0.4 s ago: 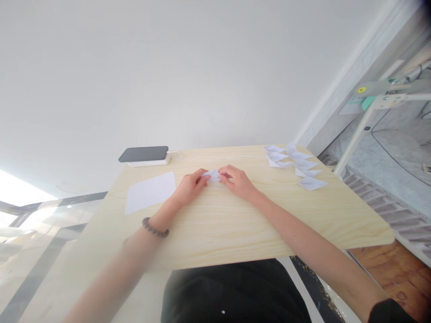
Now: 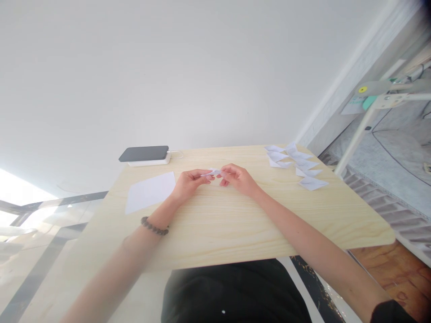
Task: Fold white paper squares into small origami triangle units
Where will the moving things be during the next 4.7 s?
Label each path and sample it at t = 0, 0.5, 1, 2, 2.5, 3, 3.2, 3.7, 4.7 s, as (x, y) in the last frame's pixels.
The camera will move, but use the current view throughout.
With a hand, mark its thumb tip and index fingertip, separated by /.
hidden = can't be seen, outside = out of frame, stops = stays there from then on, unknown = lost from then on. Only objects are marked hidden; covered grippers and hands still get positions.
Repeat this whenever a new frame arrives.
folded white origami paper: (214, 173) (214, 173) (214, 176) (213, 179) (214, 179) (216, 178) (215, 179) (212, 182) (211, 190)
left hand: (211, 178)/(213, 173) (211, 177)/(214, 174) (212, 178)/(209, 179) (216, 184)/(216, 183) (215, 188)/(217, 185) (216, 188)/(216, 192) (214, 189)/(216, 190) (216, 188)/(217, 193) (215, 183)/(215, 195)
right hand: (223, 174)/(221, 174) (222, 175)/(222, 177) (220, 179)/(222, 176) (220, 180)/(225, 188) (221, 177)/(226, 185) (222, 177)/(227, 188) (224, 175)/(229, 187) (220, 182)/(227, 191) (220, 187)/(226, 195)

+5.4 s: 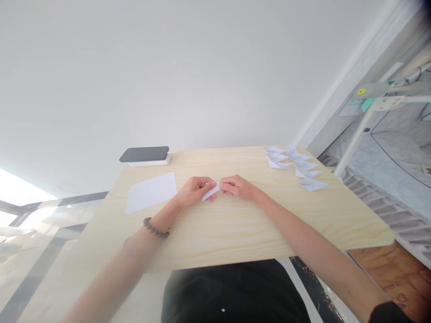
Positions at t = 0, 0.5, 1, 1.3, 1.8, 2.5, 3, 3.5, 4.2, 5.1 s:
folded white origami paper: (211, 191) (215, 179) (215, 177) (217, 183) (220, 183) (218, 179) (218, 177) (219, 176) (215, 181) (214, 180)
left hand: (216, 184)/(217, 192) (215, 182)/(217, 182) (216, 183)/(215, 191) (217, 188)/(215, 199) (216, 186)/(214, 200) (215, 187)/(219, 175) (215, 186)/(217, 176) (216, 184)/(216, 173) (214, 176)/(219, 184) (213, 177)/(215, 174)
right hand: (222, 187)/(226, 195) (224, 180)/(227, 189) (224, 177)/(228, 187) (220, 181)/(227, 188) (221, 179)/(229, 187) (223, 182)/(230, 186) (222, 184)/(221, 186) (223, 180)/(225, 185) (219, 184)/(224, 189) (222, 181)/(223, 183)

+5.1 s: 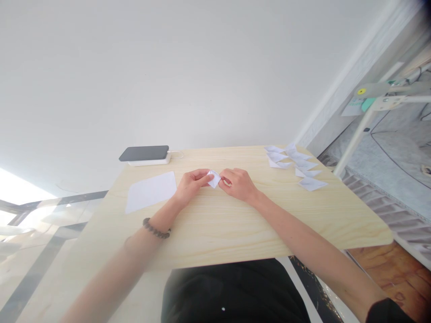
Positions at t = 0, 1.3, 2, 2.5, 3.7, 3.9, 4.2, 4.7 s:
left hand: (213, 176)/(215, 174) (213, 178)/(214, 179) (217, 186)/(216, 181) (217, 181)/(219, 181) (217, 183)/(217, 182) (217, 179)/(218, 178) (215, 178)/(217, 179) (214, 176)/(215, 179)

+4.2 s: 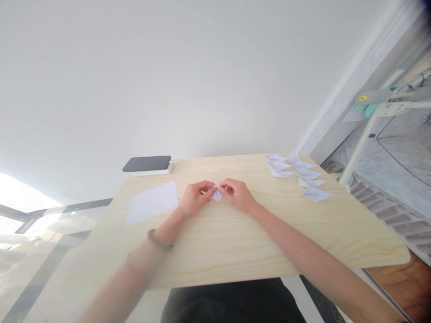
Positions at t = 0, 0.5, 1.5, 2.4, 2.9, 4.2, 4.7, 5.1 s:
folded white origami paper: (218, 194) (216, 194) (217, 195) (218, 188) (217, 191) (215, 182) (216, 185) (216, 186)
left hand: (216, 189)/(218, 190) (215, 187)/(217, 190) (217, 189)/(219, 191) (211, 182)/(213, 181) (215, 191)/(215, 187) (209, 183)/(210, 180) (209, 191)/(217, 187) (211, 191)/(213, 189)
right hand: (221, 190)/(219, 190) (220, 190)/(219, 192) (222, 188)/(220, 191) (225, 182)/(221, 182) (223, 186)/(220, 183) (228, 184)/(220, 180) (224, 190)/(223, 189) (225, 190)/(223, 192)

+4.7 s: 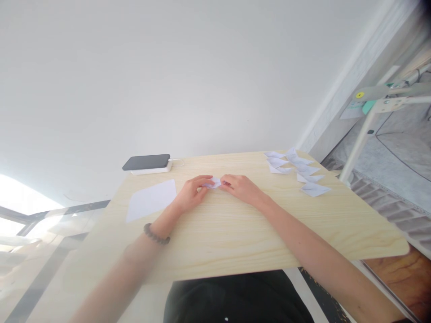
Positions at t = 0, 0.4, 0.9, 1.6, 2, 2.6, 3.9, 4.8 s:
left hand: (207, 187)/(216, 183) (209, 188)/(212, 186) (211, 191)/(213, 190) (211, 188)/(211, 187) (213, 192)/(212, 183) (212, 188)/(211, 182) (213, 191)/(213, 190) (212, 193)/(215, 192)

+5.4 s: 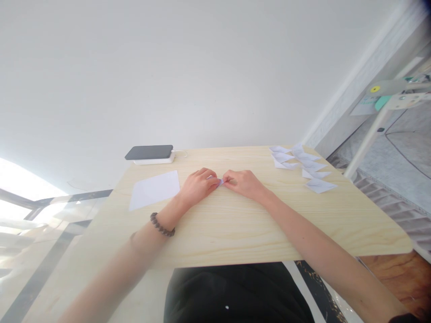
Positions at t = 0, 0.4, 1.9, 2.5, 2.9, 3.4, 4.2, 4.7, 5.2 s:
left hand: (217, 184)/(219, 184) (217, 183)/(218, 184) (218, 181)/(218, 183) (215, 182)/(218, 182) (217, 186)/(215, 177) (217, 182)/(215, 180) (216, 178)/(211, 176) (216, 179)/(214, 170) (215, 179)/(219, 177)
right hand: (227, 182)/(224, 182) (224, 185)/(224, 179) (224, 183)/(222, 185) (224, 182)/(220, 181) (229, 178)/(226, 179) (224, 182)/(223, 181) (225, 178)/(225, 177) (224, 179)/(226, 175) (227, 173)/(224, 174)

